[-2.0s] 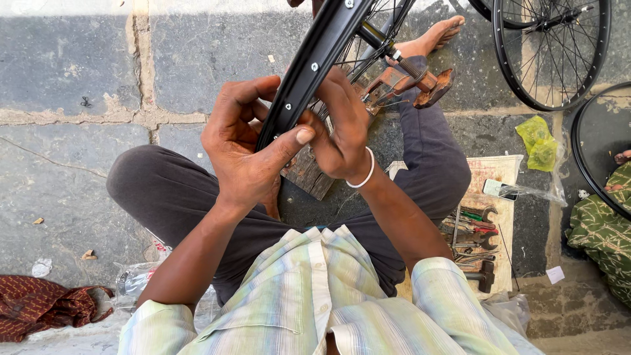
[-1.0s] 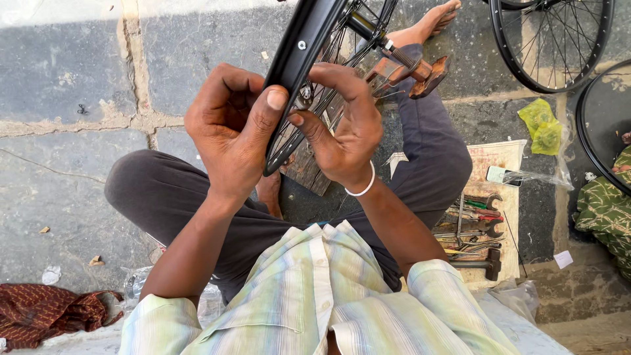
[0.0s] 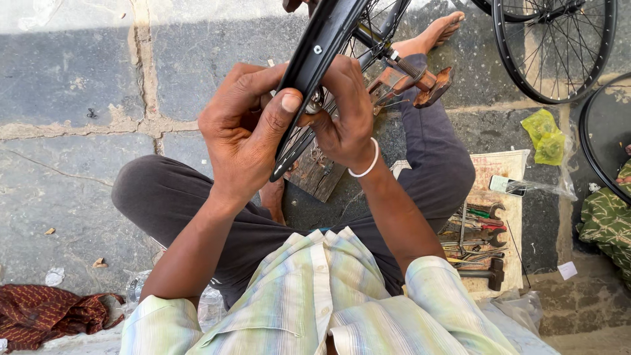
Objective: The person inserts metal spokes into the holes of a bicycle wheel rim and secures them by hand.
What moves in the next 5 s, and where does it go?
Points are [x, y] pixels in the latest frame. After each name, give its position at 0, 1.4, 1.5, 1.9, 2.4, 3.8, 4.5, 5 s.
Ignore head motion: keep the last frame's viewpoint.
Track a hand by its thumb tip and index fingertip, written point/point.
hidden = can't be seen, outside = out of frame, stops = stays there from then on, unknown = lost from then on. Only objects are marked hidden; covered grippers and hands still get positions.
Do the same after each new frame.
black spoked bicycle wheel: [325, 59] [331, 56] [329, 56] [330, 54] [331, 59] [301, 111] [289, 118] [291, 118]
small round metal spoke wrench: [314, 102] [317, 100] [323, 102] [325, 102] [327, 101] [352, 153] [347, 151] [320, 136]
left hand: [293, 104]/[289, 79] [279, 109]/[283, 85] [283, 110]/[289, 95] [281, 108]/[286, 124] [282, 109]/[285, 119] [214, 118]/[232, 119] [279, 130]/[287, 121] [280, 130]/[288, 120]
right hand: [299, 120]/[310, 74] [312, 119]/[323, 90] [323, 113]/[317, 90] [303, 115]/[321, 76] [330, 113]/[334, 81] [352, 151]/[351, 156] [343, 152]/[345, 156] [317, 144]/[320, 135]

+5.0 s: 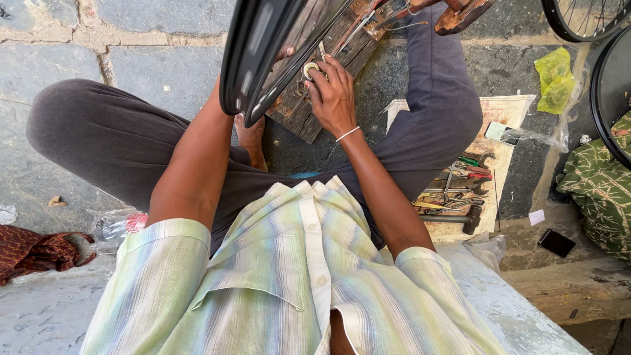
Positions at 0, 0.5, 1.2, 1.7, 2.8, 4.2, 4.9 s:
black spoked bicycle wheel: [276, 44] [273, 42] [273, 51] [275, 54] [320, 0] outside outside
small round metal spoke wrench: [312, 71] [311, 69] [314, 70] [314, 72] [315, 51] hidden hidden
left hand: [262, 60]/[272, 47] outside [281, 123]/[275, 118] [280, 111]/[277, 109] [290, 105]/[232, 31] [316, 124]/outside [349, 96]/outside
right hand: [308, 82]/[312, 70] [309, 82]/[310, 70] [311, 83]/[311, 70] [311, 83]/[312, 69] [288, 69]/[298, 13] [277, 82]/[320, 32] [303, 49]/outside

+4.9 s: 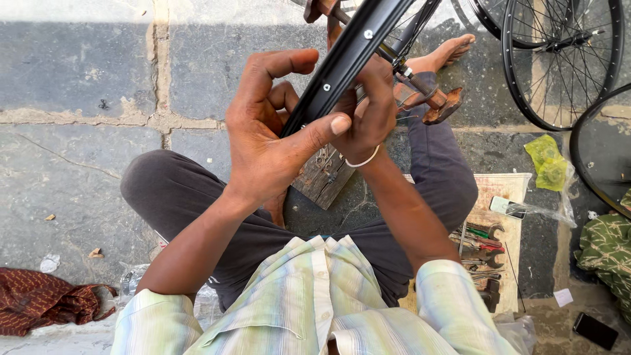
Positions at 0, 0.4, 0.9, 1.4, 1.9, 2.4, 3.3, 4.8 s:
black spoked bicycle wheel: [360, 54] [345, 56] [332, 63] [345, 61] [348, 64] [347, 59] [348, 65] [299, 117]
left hand: [341, 120]/[310, 61] [330, 121]/[304, 69] [297, 93]/[289, 47] [314, 137]/[285, 92] [317, 140]/[296, 95] [330, 133]/[314, 77] [333, 124]/[312, 76] [270, 159]/[271, 153]
right hand: [316, 100]/[356, 65] [327, 113]/[335, 59] [338, 78]/[348, 54] [314, 129]/[308, 84] [299, 114]/[318, 90] [319, 104]/[327, 68] [333, 104]/[330, 55] [326, 142]/[339, 163]

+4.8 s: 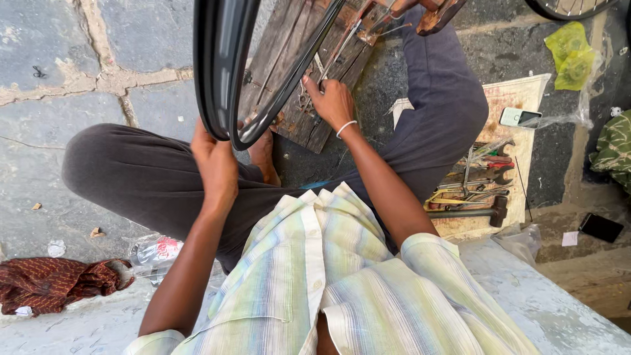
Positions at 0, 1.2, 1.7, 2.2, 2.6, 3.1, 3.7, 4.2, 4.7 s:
black spoked bicycle wheel: [256, 59] [256, 61] [253, 49] [254, 60] [258, 56] [265, 58] [259, 54] [244, 23] outside
small round metal spoke wrench: hidden hidden hidden hidden hidden hidden [322, 85] [270, 49] hidden
left hand: [230, 122]/[231, 114] [270, 128]/[258, 117] [237, 85]/[187, 38] [260, 132]/[246, 117] [256, 128]/[240, 120] [258, 131]/[235, 116] [233, 143]/[206, 123] [248, 120]/[155, 44] [251, 101]/[188, 13]
right hand: [306, 80]/[326, 104] [306, 75]/[322, 100] [307, 74]/[325, 99] [304, 74]/[326, 98] [306, 73]/[326, 98] [308, 73]/[325, 96] [304, 90]/[325, 84] [249, 71]/[260, 22] [243, 75]/outside

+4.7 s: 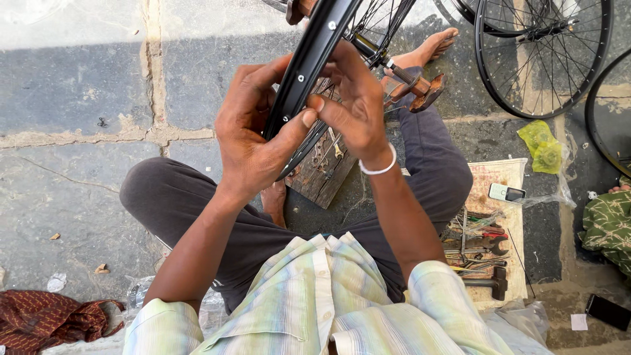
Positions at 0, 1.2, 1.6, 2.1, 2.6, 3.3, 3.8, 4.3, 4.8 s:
black spoked bicycle wheel: [325, 57] [315, 74] [321, 70] [329, 68] [327, 65] [315, 72] [321, 71] [315, 81] [319, 72]
small round metal spoke wrench: hidden [326, 79] [311, 101] [317, 111] [323, 103] [305, 113] [316, 109] [336, 107] [304, 106]
left hand: [310, 114]/[287, 65] [273, 108]/[271, 99] [269, 114]/[267, 108] [271, 124]/[269, 115] [277, 121]/[283, 107] [264, 115]/[269, 92] [273, 117]/[283, 102] [244, 137]/[257, 113] [275, 109]/[258, 110]
right hand: [314, 94]/[315, 41] [315, 103]/[337, 78] [296, 114]/[327, 87] [302, 124]/[325, 97] [323, 110]/[303, 93] [300, 129]/[315, 103] [313, 119]/[303, 94] [325, 115]/[340, 96] [288, 125]/[320, 88]

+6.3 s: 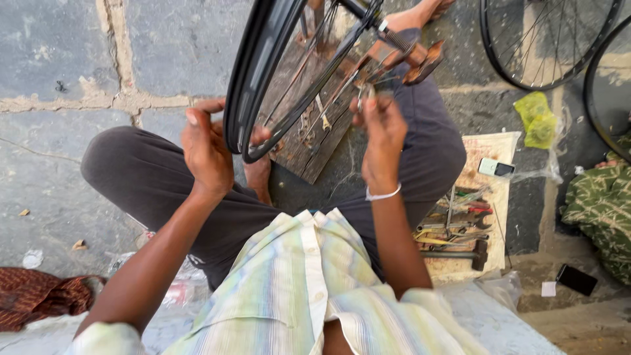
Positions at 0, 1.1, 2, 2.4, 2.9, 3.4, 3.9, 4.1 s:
black spoked bicycle wheel: [286, 61] [301, 79] [294, 87] [294, 81] [306, 61] [294, 79] [301, 68] [296, 71]
small round metal spoke wrench: [367, 96] hidden hidden hidden hidden hidden [307, 131] [293, 115]
left hand: [223, 108]/[241, 92] [302, 167]/[245, 128] [285, 149]/[279, 143] [275, 141]/[268, 140] [309, 72]/[279, 43] [285, 144]/[282, 136] [281, 151]/[255, 107] [277, 145]/[252, 95]
right hand: [371, 102]/[366, 105] [315, 114]/[328, 137] [315, 114]/[328, 135] [314, 115]/[328, 135] [317, 113]/[329, 134] [313, 113]/[327, 135] [304, 144]/[315, 131] [283, 134]/[305, 107]

